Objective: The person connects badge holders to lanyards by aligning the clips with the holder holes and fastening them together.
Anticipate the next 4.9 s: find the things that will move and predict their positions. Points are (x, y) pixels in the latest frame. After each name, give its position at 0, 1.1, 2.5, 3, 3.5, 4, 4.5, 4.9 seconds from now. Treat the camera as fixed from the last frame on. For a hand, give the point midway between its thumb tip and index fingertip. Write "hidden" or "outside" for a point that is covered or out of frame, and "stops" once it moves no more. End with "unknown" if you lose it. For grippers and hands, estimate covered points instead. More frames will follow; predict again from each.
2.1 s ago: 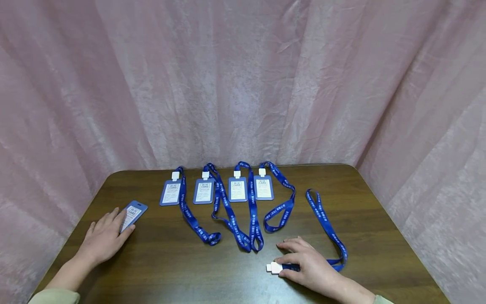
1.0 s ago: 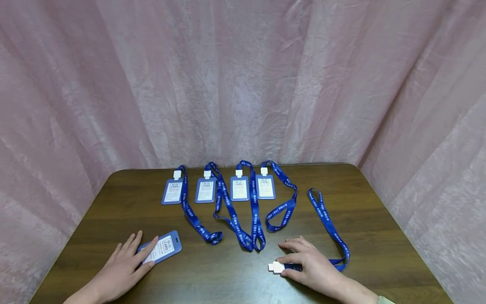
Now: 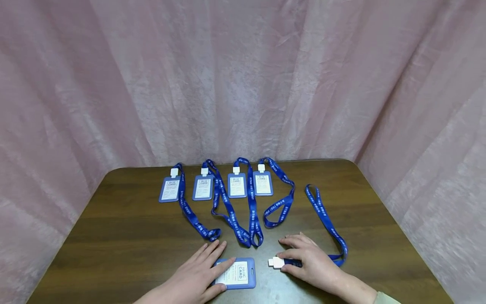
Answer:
right hand: (276, 261) (279, 262) (271, 267) stops

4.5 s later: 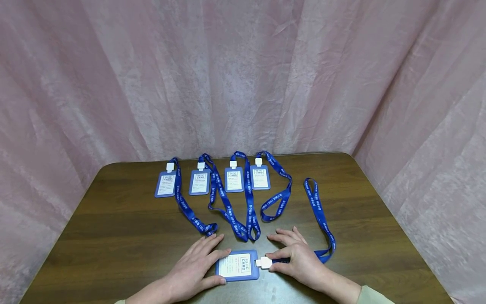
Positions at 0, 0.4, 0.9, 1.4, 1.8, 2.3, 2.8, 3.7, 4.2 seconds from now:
blue badge holder with white card: (238, 265) (238, 265) (238, 264) (237, 264) (237, 264) (237, 265) (224, 272) (164, 260) (131, 250)
blue lanyard with white clip: (332, 242) (332, 242) (332, 242) (332, 243) (331, 244) (330, 245) (321, 248) (255, 264) (220, 249)

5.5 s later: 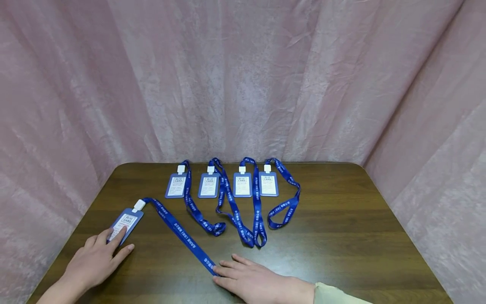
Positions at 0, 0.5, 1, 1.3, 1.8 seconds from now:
blue badge holder with white card: (125, 226) (125, 223) (131, 202) (136, 192) (140, 188)
blue lanyard with white clip: (185, 237) (183, 238) (167, 220) (164, 207) (163, 201)
left hand: (128, 237) (126, 246) (137, 217) (143, 205) (144, 202)
right hand: (217, 290) (218, 295) (187, 280) (172, 267) (157, 261)

